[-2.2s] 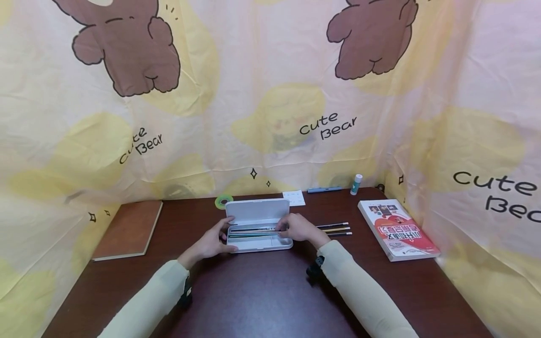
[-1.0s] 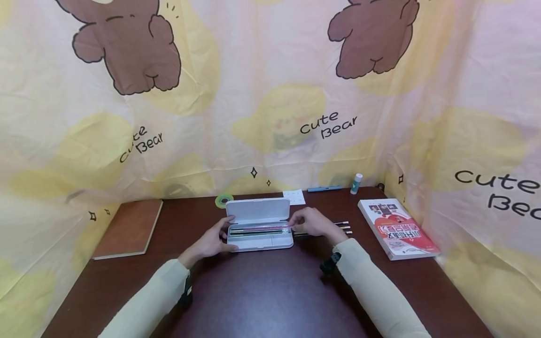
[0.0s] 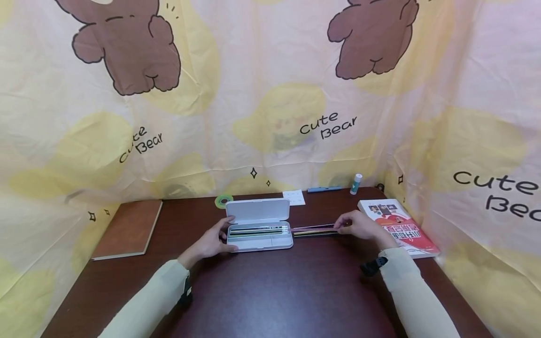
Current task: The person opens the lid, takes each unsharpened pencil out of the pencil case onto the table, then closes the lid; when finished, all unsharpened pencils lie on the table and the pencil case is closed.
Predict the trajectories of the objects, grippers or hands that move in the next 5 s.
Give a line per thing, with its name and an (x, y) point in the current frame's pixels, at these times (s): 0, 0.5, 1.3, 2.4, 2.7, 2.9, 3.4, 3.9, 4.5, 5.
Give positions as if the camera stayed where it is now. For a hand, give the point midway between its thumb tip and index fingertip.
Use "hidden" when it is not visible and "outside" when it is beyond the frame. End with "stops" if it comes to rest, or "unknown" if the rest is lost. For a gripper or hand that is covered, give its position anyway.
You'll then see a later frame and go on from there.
right hand: (341, 229) (347, 236) (345, 234) (302, 228) (290, 231) stops

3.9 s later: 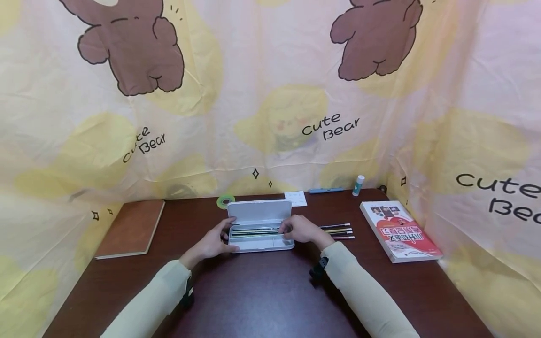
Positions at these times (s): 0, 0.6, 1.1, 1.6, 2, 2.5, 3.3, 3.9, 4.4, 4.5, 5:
light blue pencil: (258, 232) (258, 231) (259, 231) (274, 229) (298, 228) (320, 233) (324, 242) stops
right hand: (286, 237) (287, 236) (288, 234) (305, 230) (325, 227) (345, 233) (350, 239) (347, 237) (330, 228) (323, 227) (296, 229)

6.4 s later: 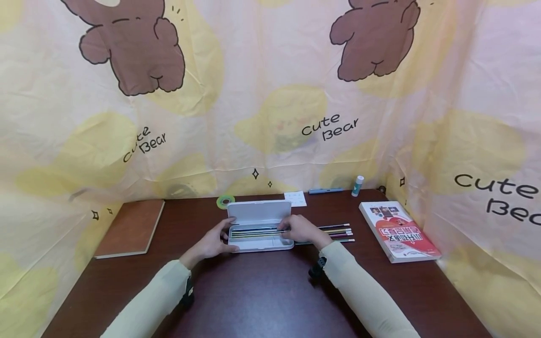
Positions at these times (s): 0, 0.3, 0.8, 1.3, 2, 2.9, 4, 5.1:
dark green pencil: (258, 231) (257, 230) (258, 229) (268, 229) (298, 227) (322, 239) stops
right hand: (284, 235) (284, 235) (285, 234) (295, 230) (326, 227) (349, 237) (331, 228) (285, 236)

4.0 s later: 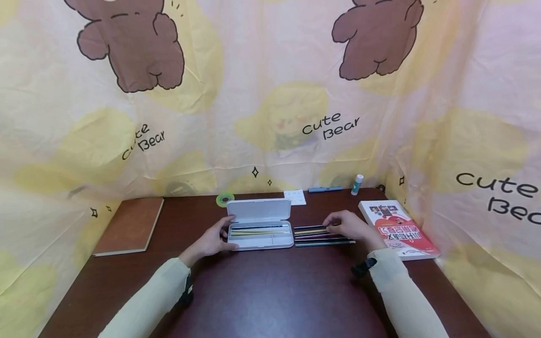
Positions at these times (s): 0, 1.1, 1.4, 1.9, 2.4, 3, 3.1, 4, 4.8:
yellow pencil: (257, 232) (257, 232) (257, 232) (257, 231) (259, 230) (287, 229) (294, 229) (325, 238) (324, 242)
right hand: (330, 227) (285, 235) (285, 235) (285, 235) (288, 233) (315, 230) (321, 229) (353, 238) (350, 238)

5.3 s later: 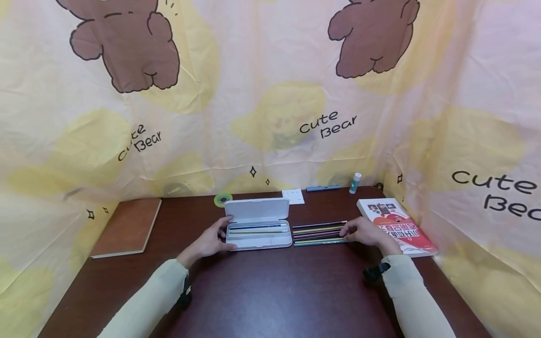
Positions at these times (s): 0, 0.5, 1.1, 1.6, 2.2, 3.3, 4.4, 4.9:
pale yellow pencil: (256, 233) (256, 233) (256, 233) (256, 233) (256, 233) (255, 233) (284, 229) (311, 235)
right hand: (347, 238) (334, 229) (304, 227) (284, 233) (283, 235) (284, 233) (313, 228) (339, 233)

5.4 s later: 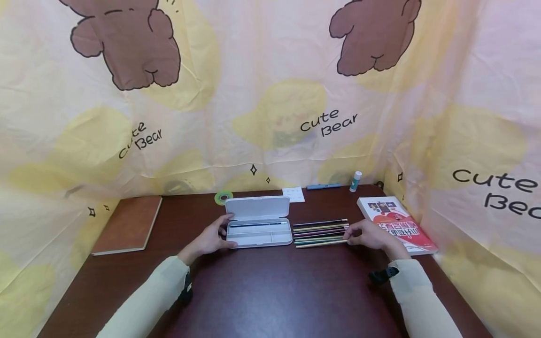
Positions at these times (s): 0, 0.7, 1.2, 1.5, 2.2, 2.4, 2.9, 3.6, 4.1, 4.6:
right hand: (351, 240) (350, 241) (342, 233) (329, 227) (295, 226) (289, 228) (283, 235) stops

